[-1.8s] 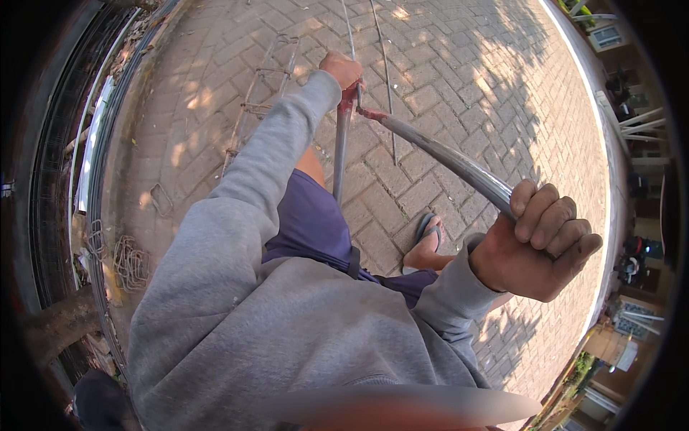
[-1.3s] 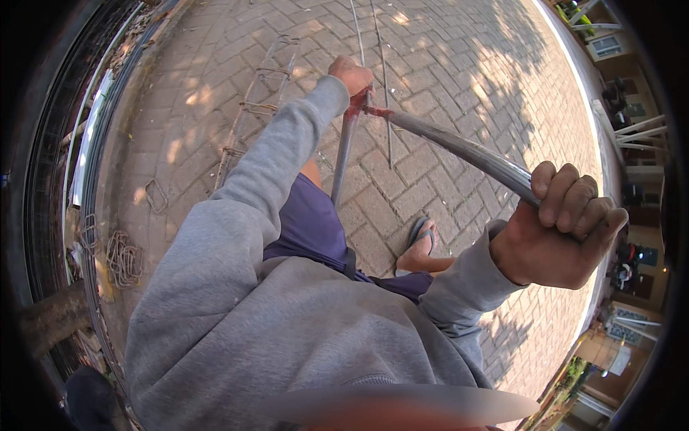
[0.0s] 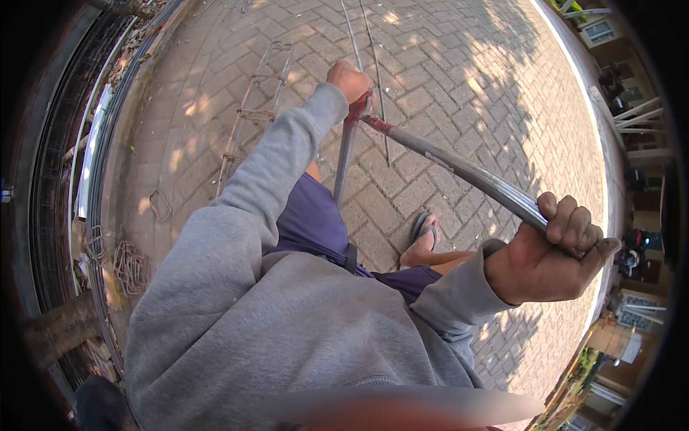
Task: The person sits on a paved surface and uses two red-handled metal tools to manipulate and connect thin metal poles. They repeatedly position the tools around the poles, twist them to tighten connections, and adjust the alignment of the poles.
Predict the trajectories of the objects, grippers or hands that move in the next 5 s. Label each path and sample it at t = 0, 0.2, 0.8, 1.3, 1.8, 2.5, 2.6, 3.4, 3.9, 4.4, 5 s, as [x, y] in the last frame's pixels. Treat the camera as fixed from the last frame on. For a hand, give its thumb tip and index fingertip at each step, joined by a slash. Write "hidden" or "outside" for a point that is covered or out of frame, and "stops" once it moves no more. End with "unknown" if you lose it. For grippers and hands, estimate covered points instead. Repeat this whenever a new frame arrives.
short chrome rebar bender with red notched head: [461, 167] [462, 161] [426, 193] [461, 194] [470, 226] [469, 221] [468, 219] [476, 197] [477, 206] [464, 206] [445, 223]
long gray rebar bender with red head: [344, 158] [345, 157] [345, 158] [347, 162] [341, 164] [353, 166] [355, 165] [371, 170] [378, 174] [370, 175] [378, 181]
thin steel rod: [351, 32] [351, 31] [364, 39] [383, 40] [399, 38] [411, 46] [410, 49] [390, 51] [403, 58] [398, 62] [419, 75]
left hand: [364, 84]/[364, 88] [367, 84]/[365, 88] [365, 82]/[367, 88] [373, 85]/[372, 88] [364, 81]/[364, 82] [383, 87]/[382, 89] [386, 89]/[385, 90] [410, 93]/[409, 99] [425, 100]/[419, 107] [416, 97]/[410, 104] [426, 108]/[423, 114]
right hand: [614, 247]/[577, 260] [611, 228]/[583, 236] [528, 328]/[487, 329] [573, 308]/[545, 304] [484, 332]/[482, 332] [490, 345]/[489, 332] [497, 347]/[491, 335] [507, 275]/[511, 254] [497, 293]/[507, 284] [486, 297]/[491, 292] [445, 312]/[456, 306]

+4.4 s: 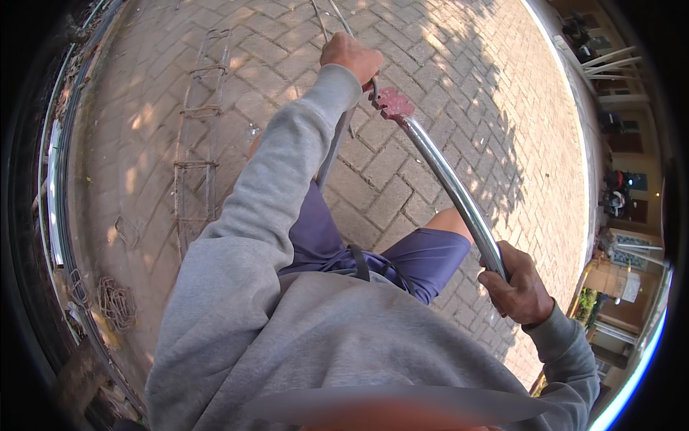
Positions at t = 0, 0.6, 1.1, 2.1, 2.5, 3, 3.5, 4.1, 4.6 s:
short chrome rebar bender with red notched head: [445, 175] [425, 195] [416, 183] [397, 162] [396, 170] stops
long gray rebar bender with red head: [331, 154] [340, 160] [334, 149] [333, 146] [353, 154] [424, 196] [403, 207] [401, 197] [399, 179]
thin steel rod: [341, 18] [376, 32] [384, 20] [383, 7] [398, 8] [316, 101] [301, 79] stops
thin steel rod: [322, 26] [322, 26] [322, 26] [322, 26] [322, 26] [322, 26] [322, 26] [333, 61] [350, 12]
left hand: [369, 58]/[364, 66] [383, 68]/[381, 75] [363, 61]/[359, 66] [369, 56]/[366, 58] [375, 67]/[378, 71] [285, 134]/[283, 135] [305, 129]/[300, 126] [333, 123]/[324, 121] [359, 56]/[361, 60]
right hand: [484, 278]/[489, 270] [441, 294]/[451, 286] [421, 268]/[429, 261] [355, 184]/[367, 176] [334, 171]/[340, 181] [412, 188]/[410, 197] [394, 196]/[394, 204] [391, 197]/[386, 206] [395, 181]/[385, 186]

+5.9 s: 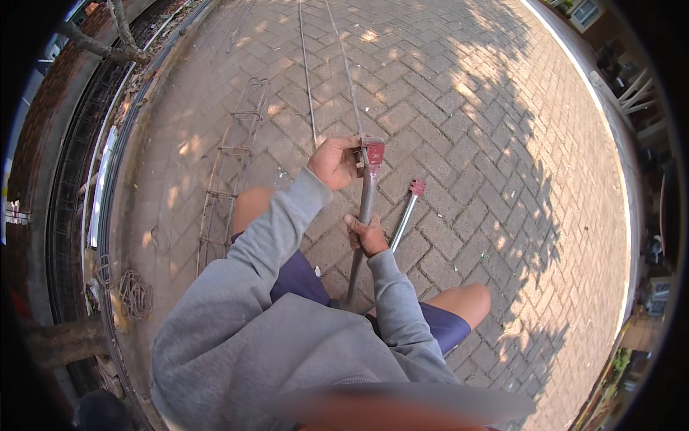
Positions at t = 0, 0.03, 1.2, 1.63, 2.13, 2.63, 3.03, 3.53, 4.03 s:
short chrome rebar bender with red notched head: [406, 218] [406, 218] [402, 223] [416, 222] [452, 202] [519, 129] [447, 84] [410, 83] [406, 75]
thin steel rod: [348, 71] [348, 68] [354, 98] [342, 94] [338, 110] [323, 91] [315, 88] [319, 88] [322, 86]
left hand: [355, 131]/[369, 133] [354, 131]/[368, 134] [381, 183]/[385, 174] [381, 184]/[385, 173] [384, 185]/[387, 172] stops
right hand: [344, 214]/[354, 224] [344, 214]/[354, 224] [389, 245]/[403, 247] [418, 229]/[424, 218] [453, 191]/[460, 194] unknown

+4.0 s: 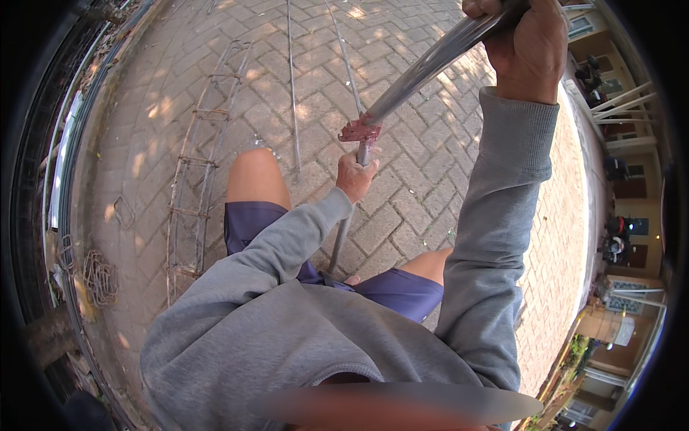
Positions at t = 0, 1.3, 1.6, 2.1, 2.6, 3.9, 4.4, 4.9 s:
short chrome rebar bender with red notched head: [428, 65] [464, 168] [451, 120] [469, 152] [475, 151] [482, 176] [487, 183] [478, 207]
long gray rebar bender with red head: [351, 194] [372, 185] [356, 176] [359, 192] [353, 193] [367, 193] [373, 195] [376, 200]
thin steel rod: [346, 58] [364, 65] [346, 65] [358, 74] [346, 49] [363, 51] [376, 69] [383, 75]
left hand: [375, 162]/[378, 152] [382, 164]/[378, 169] [373, 150]/[371, 156] [368, 185]/[377, 181] [368, 87]/[384, 86] [382, 109]/[405, 111] [389, 192]/[392, 186] [389, 193]/[390, 189]
right hand: outside [607, 193]/[580, 177] [568, 103]/[535, 84] [612, 179]/[590, 156] [608, 169]/[582, 169] [621, 224]/[599, 210] [626, 230]/[603, 217] [604, 286]/[586, 266]

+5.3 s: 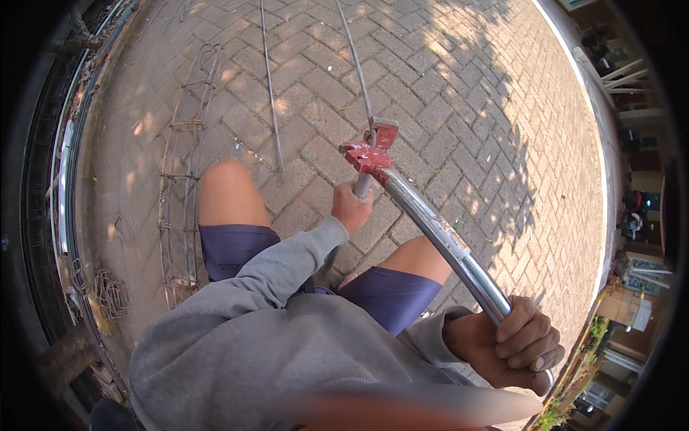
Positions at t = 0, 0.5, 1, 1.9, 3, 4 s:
short chrome rebar bender with red notched head: [439, 233] [454, 222] [444, 252] [465, 237] [465, 243] [478, 229]
long gray rebar bender with red head: [357, 197] [360, 193] [367, 200] [365, 191] [372, 196] [385, 199]
thin steel rod: [356, 60] [355, 56] [387, 62] [359, 50] [375, 54] [387, 65]
left hand: [369, 194]/[371, 194] [373, 184]/[374, 183] [381, 193]/[381, 194] [377, 180]/[375, 179] [389, 190]/[389, 188] [396, 190]/[395, 185]
right hand: [551, 382]/[533, 365] [572, 344]/[553, 334] [502, 381]/[495, 371] [556, 340]/[539, 342] [551, 354]/[530, 352] [555, 341]/[547, 332]

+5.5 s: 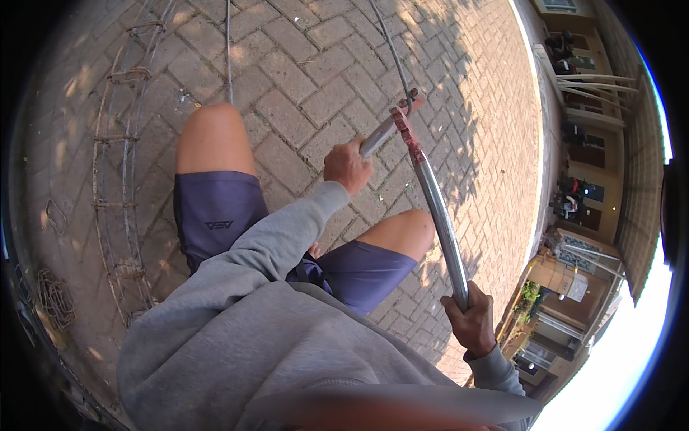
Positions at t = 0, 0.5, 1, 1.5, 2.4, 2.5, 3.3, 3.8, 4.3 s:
short chrome rebar bender with red notched head: [435, 203] [408, 208] [415, 217] [419, 207] [430, 197] [435, 201] [427, 196] [406, 192] [413, 198]
long gray rebar bender with red head: [355, 159] [358, 166] [357, 163] [360, 158] [370, 157] [374, 161] [363, 175] [362, 175] [343, 167]
thin steel rod: [392, 47] [399, 48] [393, 51] [393, 50] [400, 57] [405, 62] [409, 70] [407, 66] [385, 48]
left hand: [366, 154]/[364, 148] [365, 160]/[364, 153] [366, 161]/[363, 153] [367, 157]/[365, 145] [375, 160]/[372, 146] [379, 163]/[375, 153] [344, 194]/[340, 193] [342, 195]/[337, 189] [324, 188]/[317, 183]
right hand: [445, 299]/[459, 304] [391, 300]/[401, 306] [399, 302]/[409, 307] [406, 293]/[415, 296] [421, 277]/[430, 279] [425, 278]/[433, 279] [406, 269]/[414, 274] [365, 254]/[372, 263] [392, 258]/[399, 264]

